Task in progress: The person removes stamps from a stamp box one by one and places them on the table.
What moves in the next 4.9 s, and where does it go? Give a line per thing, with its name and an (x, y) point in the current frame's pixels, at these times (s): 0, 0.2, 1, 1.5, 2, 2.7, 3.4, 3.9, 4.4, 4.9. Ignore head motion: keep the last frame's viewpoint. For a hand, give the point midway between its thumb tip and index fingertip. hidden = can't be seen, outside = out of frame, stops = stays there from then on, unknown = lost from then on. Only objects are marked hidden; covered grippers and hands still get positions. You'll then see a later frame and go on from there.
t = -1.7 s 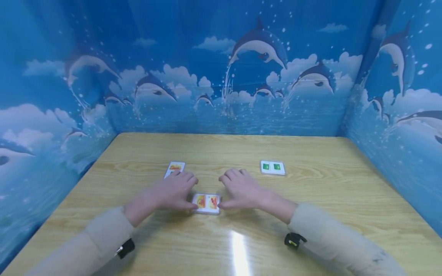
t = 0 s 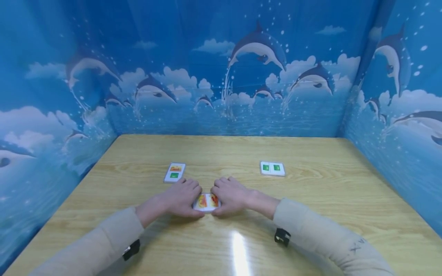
clear plastic stamp box lid: (206, 202) (206, 202) (207, 201) (214, 197) (234, 194) (238, 200) (239, 202) stops
right hand: (212, 204) (210, 203) (211, 202) (223, 198) (238, 194) (243, 201) (244, 203) (236, 189) (227, 179) (216, 183)

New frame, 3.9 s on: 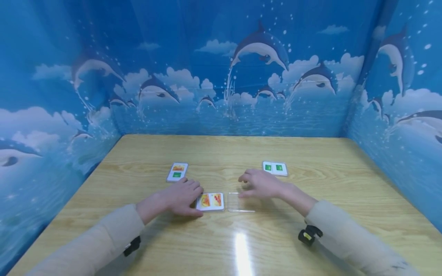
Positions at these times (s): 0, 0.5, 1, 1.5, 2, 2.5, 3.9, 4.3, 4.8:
right hand: (238, 189) (229, 179) (218, 183) (215, 187) (213, 191) (214, 197) (215, 200) (215, 199) (217, 194)

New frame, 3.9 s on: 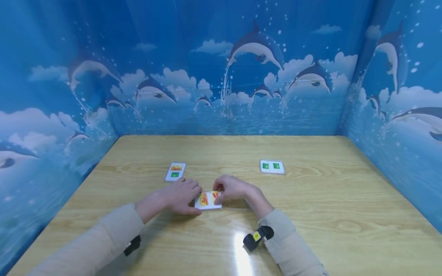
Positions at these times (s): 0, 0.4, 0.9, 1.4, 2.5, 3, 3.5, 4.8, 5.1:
yellow and red stamp: (215, 198) (216, 196) (215, 195) (215, 191) (218, 182) stops
right hand: (214, 198) (214, 197) (215, 192) (219, 187) (222, 181) (222, 181) (221, 177) (202, 199) (202, 199)

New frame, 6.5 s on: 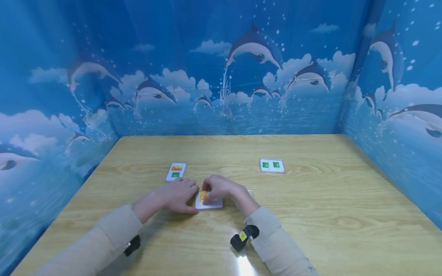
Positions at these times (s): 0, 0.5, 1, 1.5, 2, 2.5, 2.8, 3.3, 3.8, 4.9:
yellow and orange stamp: (204, 197) (204, 197) (206, 193) (207, 182) (204, 180) (204, 183) stops
right hand: (202, 198) (205, 193) (209, 189) (212, 179) (209, 178) (209, 181) (209, 181) (208, 181) (208, 182) (211, 174)

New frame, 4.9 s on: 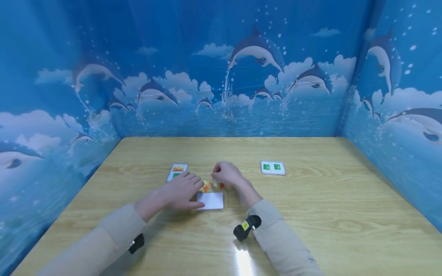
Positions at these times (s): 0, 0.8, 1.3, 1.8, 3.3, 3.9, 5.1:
clear plastic stamp box lid: (236, 202) (236, 202) (236, 202) (239, 201) (230, 193) (218, 196) (210, 200)
left hand: (204, 196) (216, 191) (227, 196) (233, 200) (220, 196) (209, 197) (204, 203)
right hand: (212, 175) (229, 174) (239, 187) (243, 199) (235, 194) (225, 196) (217, 202)

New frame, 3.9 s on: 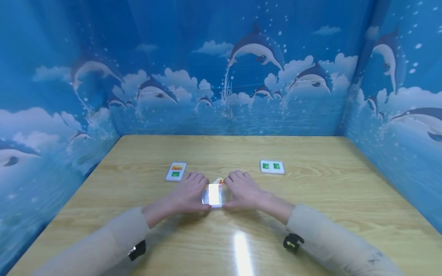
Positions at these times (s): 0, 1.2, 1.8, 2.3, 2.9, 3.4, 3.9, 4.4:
clear plastic stamp box lid: (216, 195) (209, 199) stops
left hand: (208, 196) (203, 202) (202, 201) (202, 202) (202, 202) (206, 196) (218, 181) (236, 167)
right hand: (223, 195) (216, 201) (216, 201) (215, 201) (215, 202) (218, 196) (233, 181) (258, 170)

